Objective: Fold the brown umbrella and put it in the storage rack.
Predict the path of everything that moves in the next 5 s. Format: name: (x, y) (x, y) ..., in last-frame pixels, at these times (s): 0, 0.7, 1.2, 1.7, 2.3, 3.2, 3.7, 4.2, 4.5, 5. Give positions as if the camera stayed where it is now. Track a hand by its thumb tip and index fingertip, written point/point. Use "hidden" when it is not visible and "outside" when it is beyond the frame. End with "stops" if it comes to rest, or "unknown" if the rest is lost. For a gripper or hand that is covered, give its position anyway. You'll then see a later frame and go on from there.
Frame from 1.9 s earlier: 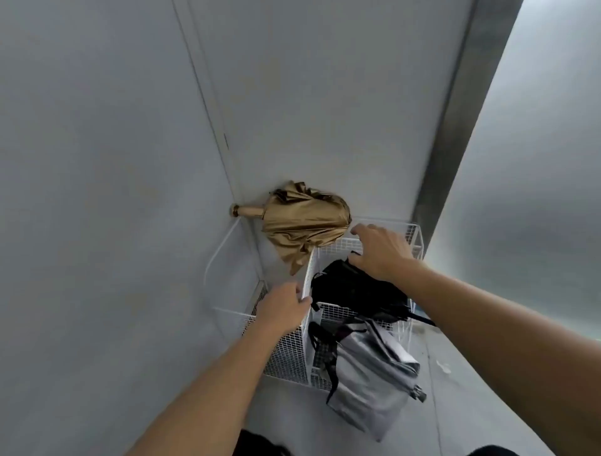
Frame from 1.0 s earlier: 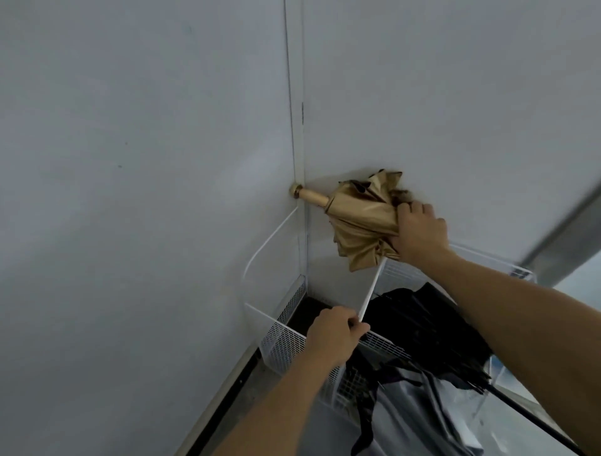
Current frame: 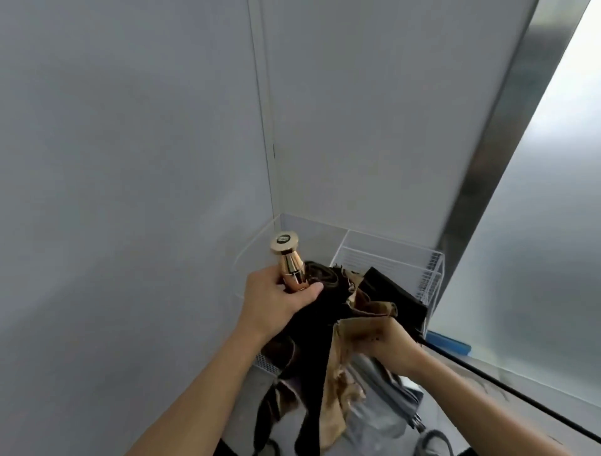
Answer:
golden-brown folding umbrella: (319, 338) (314, 347) (305, 343) (301, 341) (300, 340) (306, 341) (297, 339) stops
left hand: (318, 285)/(301, 292) (302, 290)/(297, 301) (289, 290)/(288, 301) (301, 285)/(288, 298) (280, 280)/(281, 291) (302, 284)/(309, 299) (283, 278)/(287, 292) (291, 276)/(293, 293) (290, 278)/(293, 295) (284, 274)/(287, 288)
right hand: (350, 349)/(344, 338) (356, 335)/(368, 343) (335, 346)/(329, 340) (322, 330)/(327, 331) (335, 315)/(335, 318) (324, 323)/(338, 306) (334, 313)/(335, 305) (305, 336)/(301, 324) (324, 324)/(325, 327) (314, 332)/(309, 334)

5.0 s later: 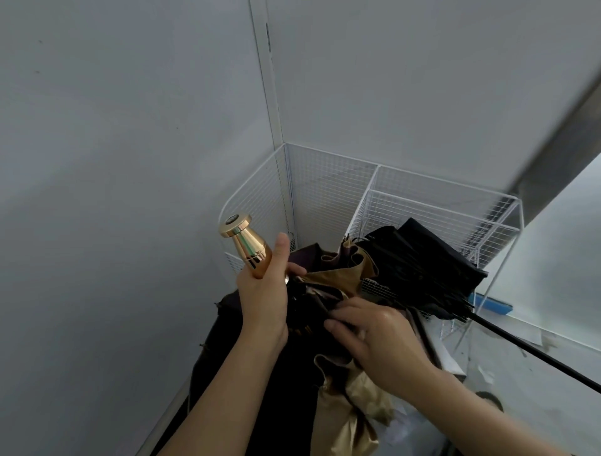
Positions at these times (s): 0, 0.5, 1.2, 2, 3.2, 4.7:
golden-brown folding umbrella: (300, 346) (300, 341) (310, 402) (342, 424) (309, 384) (318, 380)
left hand: (281, 231)/(287, 252) (298, 238)/(295, 266) (284, 275)/(289, 296) (312, 312)/(321, 348) (285, 269)/(291, 302) (282, 259)/(293, 303)
right hand: (329, 319)/(321, 317) (345, 323)/(332, 284) (333, 426)/(350, 399) (356, 414)/(354, 327) (391, 317)/(398, 316) (378, 320)/(364, 325)

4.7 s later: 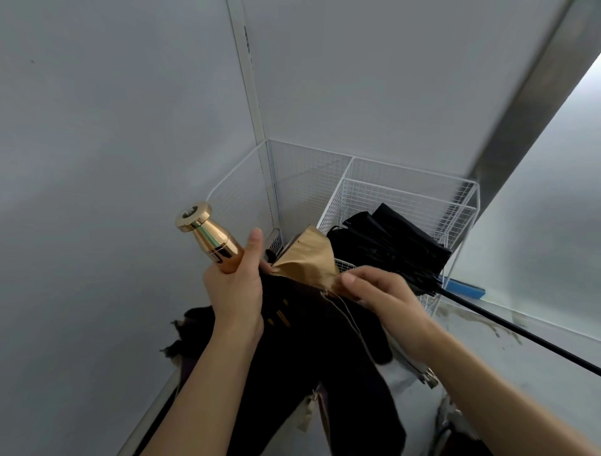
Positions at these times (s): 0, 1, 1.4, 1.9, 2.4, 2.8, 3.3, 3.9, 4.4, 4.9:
golden-brown folding umbrella: (291, 334) (299, 333) (301, 334) (307, 346) (291, 347) (292, 336) (292, 339) (294, 341) (284, 335) (298, 340)
left hand: (258, 230)/(268, 267) (308, 250)/(287, 259) (300, 262)/(295, 257) (326, 283)/(316, 264) (282, 261)/(275, 267) (259, 258)/(251, 257) (276, 244)/(278, 252) (303, 254)/(291, 270) (247, 245)/(241, 252) (305, 262)/(286, 261)
right hand: (343, 278)/(334, 287) (320, 311)/(316, 303) (311, 332)/(324, 270) (331, 365)/(332, 346) (338, 355)/(325, 313) (398, 271)/(390, 262) (332, 299)/(327, 298) (316, 308)/(313, 296) (378, 253)/(387, 272) (317, 315)/(310, 312)

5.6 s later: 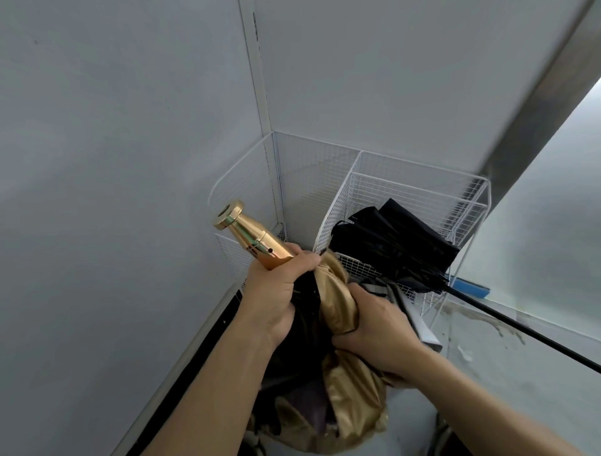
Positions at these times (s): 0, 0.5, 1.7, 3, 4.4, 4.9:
golden-brown folding umbrella: (315, 334) (317, 344) (297, 322) (284, 326) (306, 327) (315, 348)
left hand: (322, 260)/(307, 259) (328, 284)/(318, 241) (267, 243)/(252, 253) (265, 256)/(258, 253) (304, 253)/(289, 262) (339, 289)/(329, 254)
right hand: (327, 338)/(336, 299) (345, 358)/(332, 348) (406, 243)/(404, 268) (371, 298)/(361, 280) (308, 351)/(324, 272) (332, 346)/(334, 348)

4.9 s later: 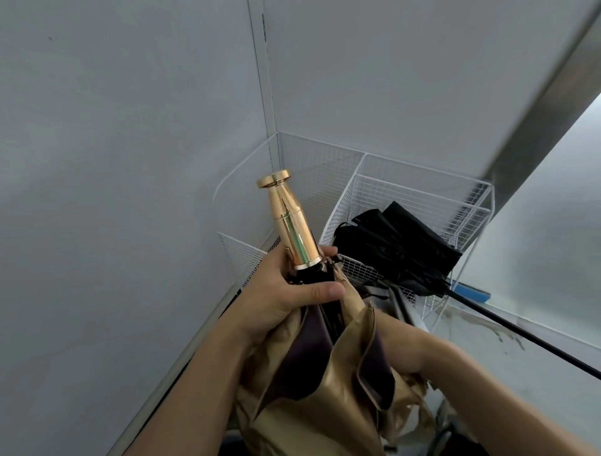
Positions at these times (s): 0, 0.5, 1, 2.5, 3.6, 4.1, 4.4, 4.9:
golden-brown folding umbrella: (319, 348) (294, 342) (297, 336) (296, 337) (284, 334) (275, 332) (267, 331) (275, 330)
left hand: (345, 290)/(334, 255) (303, 259)/(304, 264) (306, 243)/(294, 254) (283, 267)/(270, 258) (272, 260)/(265, 262) (255, 254)/(240, 251) (244, 253)/(229, 252) (265, 255)/(255, 251)
right hand: (336, 347)/(338, 349) (380, 283)/(377, 261) (346, 287)/(338, 292) (385, 270)/(376, 254) (377, 269)/(377, 265) (377, 270)/(374, 283) (366, 302)/(365, 270) (342, 311)/(345, 325)

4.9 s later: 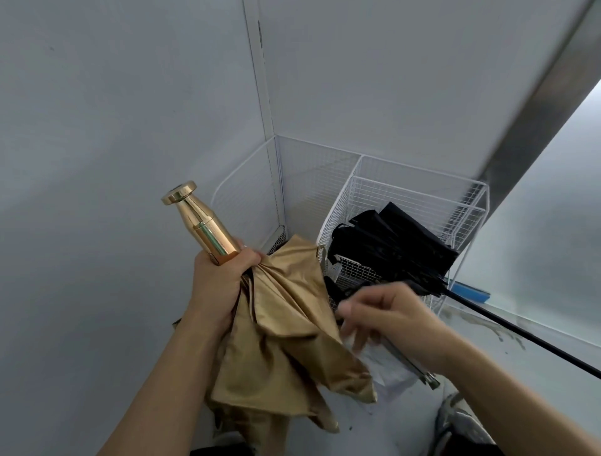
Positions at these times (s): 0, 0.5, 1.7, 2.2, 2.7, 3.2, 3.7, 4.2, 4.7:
golden-brown folding umbrella: (272, 329) (294, 359) (284, 344) (291, 335) (296, 326) (290, 327) (274, 334) (297, 349) (283, 319)
left hand: (262, 256)/(252, 252) (300, 303)/(290, 284) (287, 274)/(278, 270) (267, 269)/(255, 261) (262, 253)/(247, 253) (275, 254)/(254, 260) (255, 252)/(239, 256) (296, 275)/(277, 275) (251, 246)/(250, 250)
right hand: (337, 310)/(341, 324) (354, 295)/(342, 302) (382, 277)/(381, 281) (374, 288)/(377, 299) (392, 276)/(399, 287) (382, 277)/(391, 264) (334, 318)/(331, 310) (372, 267)/(368, 281) (364, 283)/(375, 303)

